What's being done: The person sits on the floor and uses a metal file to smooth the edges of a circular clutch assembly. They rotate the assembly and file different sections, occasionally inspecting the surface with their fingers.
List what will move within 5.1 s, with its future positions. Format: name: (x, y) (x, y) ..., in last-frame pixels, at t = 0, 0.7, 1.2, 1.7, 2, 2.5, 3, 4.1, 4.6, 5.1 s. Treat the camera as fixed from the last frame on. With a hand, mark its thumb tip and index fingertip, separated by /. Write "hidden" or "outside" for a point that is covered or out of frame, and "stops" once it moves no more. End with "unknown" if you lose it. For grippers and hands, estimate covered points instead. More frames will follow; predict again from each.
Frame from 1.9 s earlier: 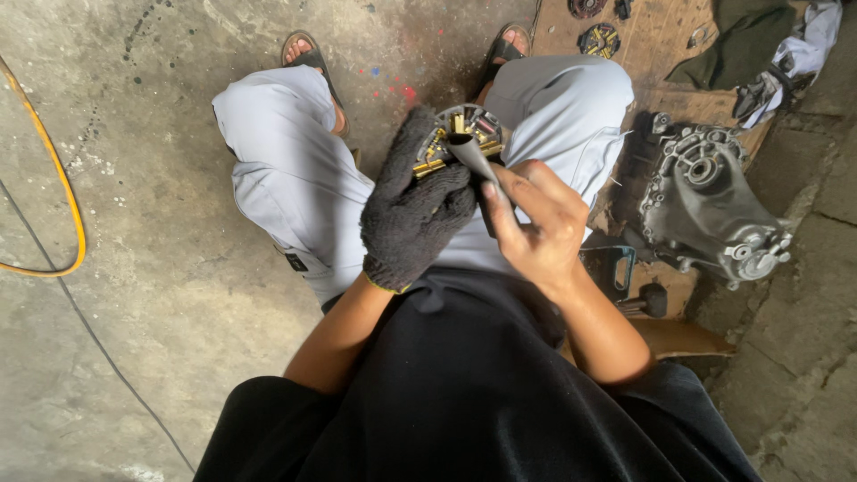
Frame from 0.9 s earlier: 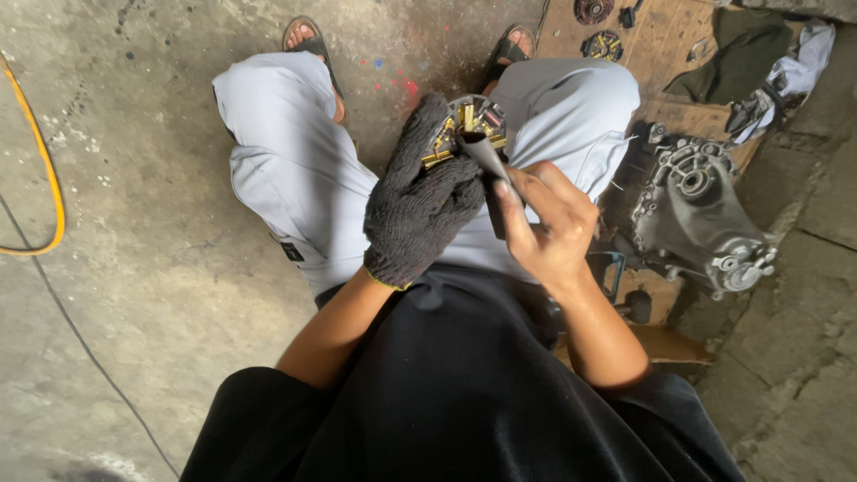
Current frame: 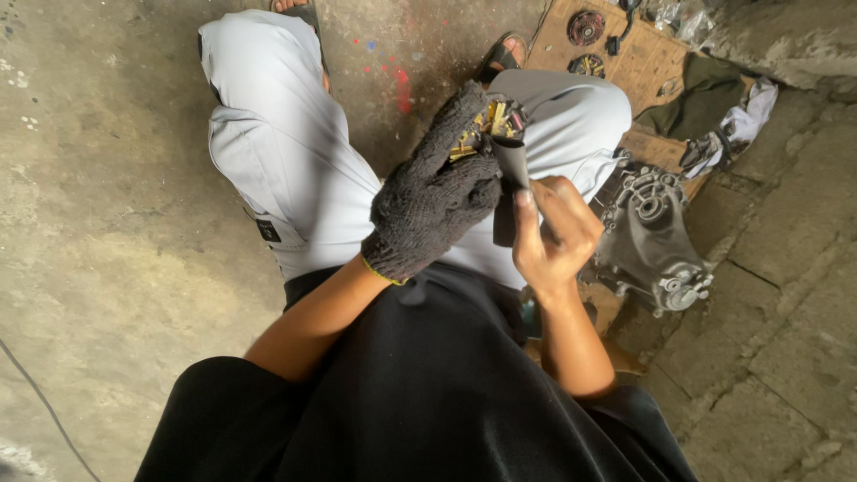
left hand: (491, 191)/(489, 180) (492, 194)/(488, 178) (496, 191)/(492, 183) (491, 182)/(486, 172) (489, 186)/(481, 178) (496, 182)/(492, 170) (495, 180)/(491, 165) (486, 178)/(478, 169) (485, 180)/(480, 165) (491, 181)/(490, 162)

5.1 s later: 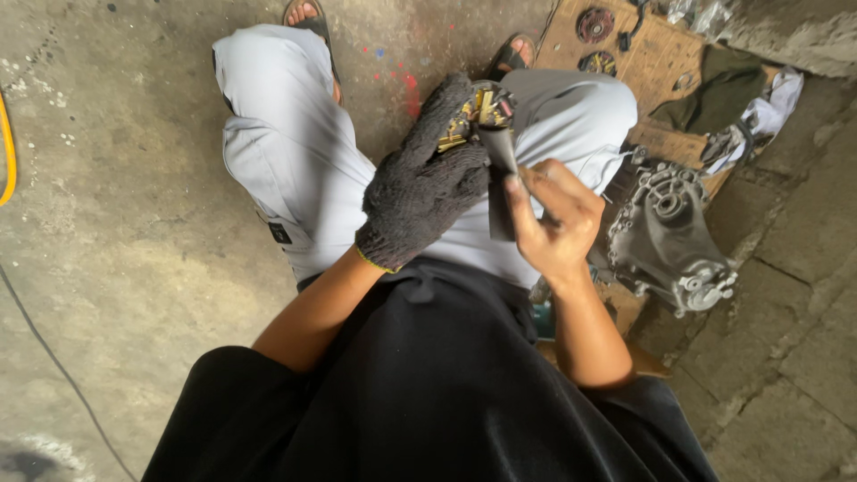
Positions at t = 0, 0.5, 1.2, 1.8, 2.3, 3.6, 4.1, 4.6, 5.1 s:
round clutch assembly with brass parts: (477, 118) (492, 127) (485, 125) (491, 137) (474, 114) (495, 128) (490, 118) (473, 110) (467, 147)
rolled dark gray sandpaper: (499, 162) (503, 156) (587, 171) (526, 174) (510, 166) (609, 146) (564, 153) (530, 136) (513, 160)
left hand: (487, 177)/(485, 159) (490, 177)/(488, 147) (482, 162)/(480, 139) (483, 174)/(484, 158) (478, 158)/(477, 135) (479, 162)/(482, 133) (474, 153)/(479, 117) (462, 143)/(456, 70) (464, 154)/(458, 83)
right hand: (515, 173)/(517, 164) (514, 178)/(519, 168) (597, 180)/(604, 171) (533, 200)/(546, 182) (518, 183)/(524, 168) (610, 125)/(634, 87) (519, 147)/(525, 121) (494, 142)/(502, 106) (508, 161)/(480, 149)

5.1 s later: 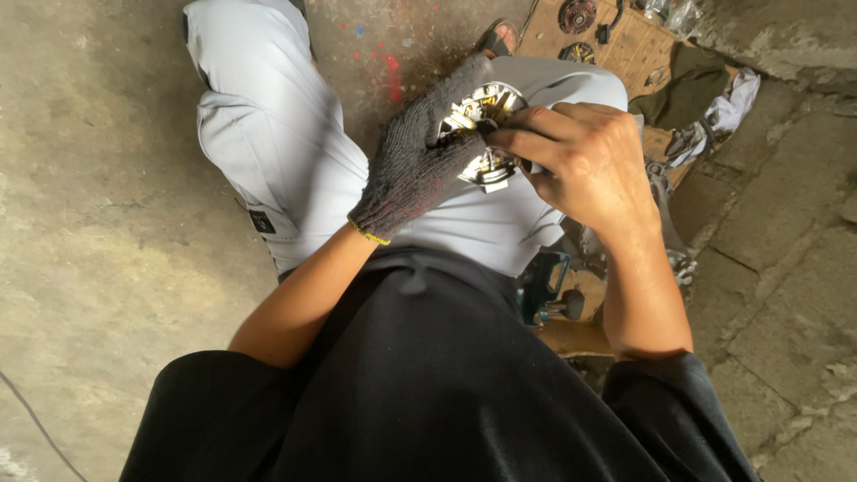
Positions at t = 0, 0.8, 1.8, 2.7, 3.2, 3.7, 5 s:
round clutch assembly with brass parts: (482, 131) (475, 144) (465, 144) (479, 151) (471, 156) (457, 152) (422, 120)
rolled dark gray sandpaper: (532, 147) (503, 182) (513, 153) (519, 154) (511, 151) (506, 139) (482, 86)
left hand: (478, 139)/(476, 62) (454, 141)/(443, 97) (446, 121)/(443, 84) (455, 121)/(459, 88) (453, 129)/(456, 99) (443, 120)/(445, 88) (407, 77)/(413, 41)
right hand: (523, 148)/(497, 134) (489, 171)/(489, 144) (470, 156)/(482, 139) (479, 160)/(491, 138) (481, 163)/(500, 138) (482, 152)/(493, 127) (459, 112)/(458, 81)

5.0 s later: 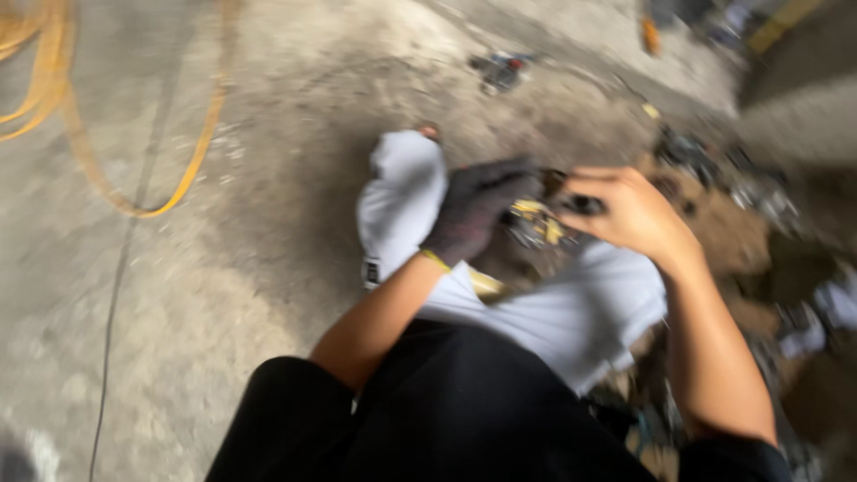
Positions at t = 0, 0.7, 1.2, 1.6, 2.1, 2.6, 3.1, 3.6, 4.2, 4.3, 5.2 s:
round clutch assembly with brass parts: (536, 217) (556, 231) (554, 235) (554, 235) (554, 236) (552, 234) (552, 236) (552, 235) (558, 203) (558, 199) (561, 197)
rolled dark gray sandpaper: (584, 205) (593, 222) (590, 224) (593, 222) (587, 226) (600, 222) (586, 221) (587, 223) (578, 234) (576, 234) (606, 228)
left hand: (532, 185)/(540, 168) (536, 205)/(543, 185) (536, 204)/(541, 186) (535, 205)/(542, 188) (535, 206)/(541, 191) (532, 206)/(537, 190) (534, 209)/(541, 191) (532, 212)/(537, 191) (537, 206)/(526, 171) stops
right hand: (563, 221)/(566, 200) (560, 235)/(566, 214) (560, 239)/(569, 212) (563, 239)/(563, 217) (561, 243)/(569, 209) (568, 234)/(566, 213) (568, 234)/(567, 212) (563, 233)/(569, 215) (556, 231)/(572, 218) (556, 226)/(574, 216) (580, 219)/(586, 204)

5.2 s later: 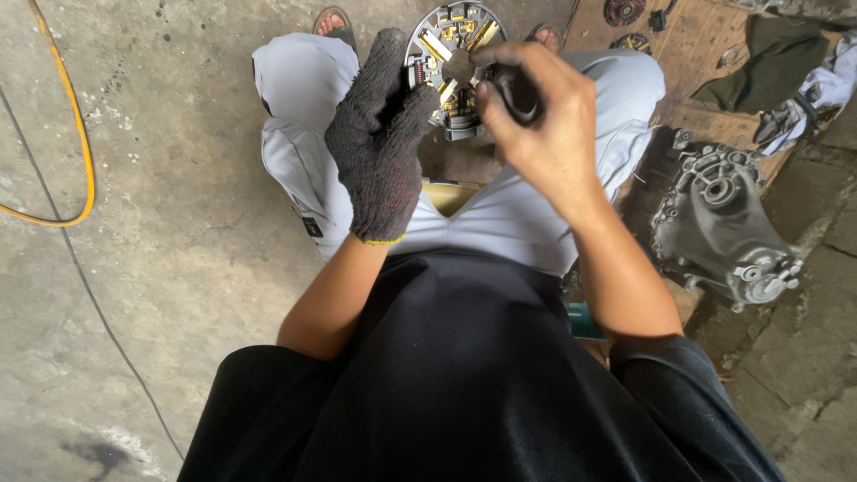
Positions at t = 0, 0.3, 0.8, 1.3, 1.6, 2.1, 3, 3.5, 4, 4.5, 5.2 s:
round clutch assembly with brass parts: (455, 68) (459, 74) (456, 74) (450, 65) (450, 72) (475, 95) (467, 81) (463, 51) outside outside outside
rolled dark gray sandpaper: (517, 94) (509, 91) (505, 108) (482, 104) (541, 97) (528, 152) (518, 145) (514, 113) outside outside outside
left hand: (430, 97)/(394, 43) (430, 99)/(398, 47) (431, 98)/(399, 46) (431, 103)/(395, 56) (426, 100)/(394, 50) (441, 120)/(431, 65) (441, 102)/(432, 52) (428, 70)/(427, 26) outside outside outside
right hand: (483, 91)/(485, 69) (464, 95)/(468, 78) (465, 104)/(479, 79) (456, 96)/(463, 63) (514, 76)/(513, 51) (515, 90)/(505, 72) (505, 86)/(500, 68) (496, 62)/(493, 47) outside outside outside

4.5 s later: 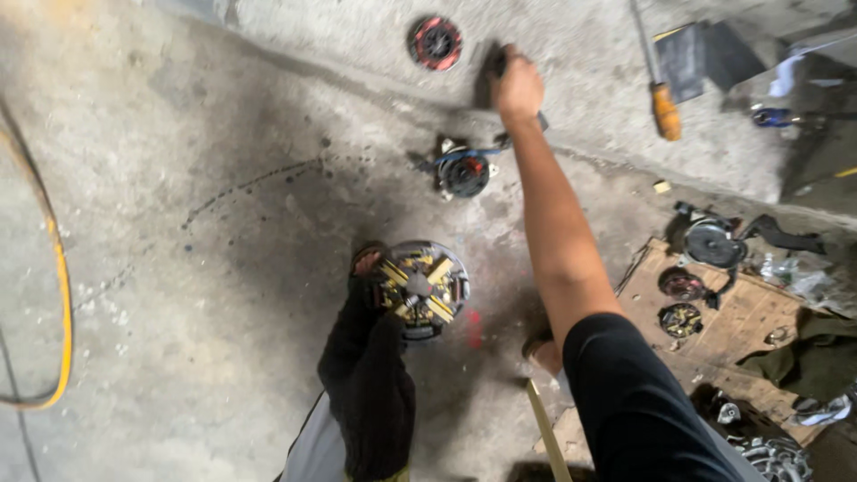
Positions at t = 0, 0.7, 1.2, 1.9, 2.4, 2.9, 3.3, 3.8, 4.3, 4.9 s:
round clutch assembly with brass parts: (419, 288) (522, 359) outside outside outside outside outside outside outside outside
rolled dark gray sandpaper: (498, 63) (674, 474) outside outside outside outside outside outside outside outside
small metal coil spring: hidden (581, 438) outside outside outside outside outside outside outside hidden
left hand: (396, 316)/(374, 276) (476, 376)/(457, 324) outside outside outside outside outside outside outside outside
right hand: (467, 44)/outside (609, 443)/(628, 435) outside outside outside outside outside outside outside outside

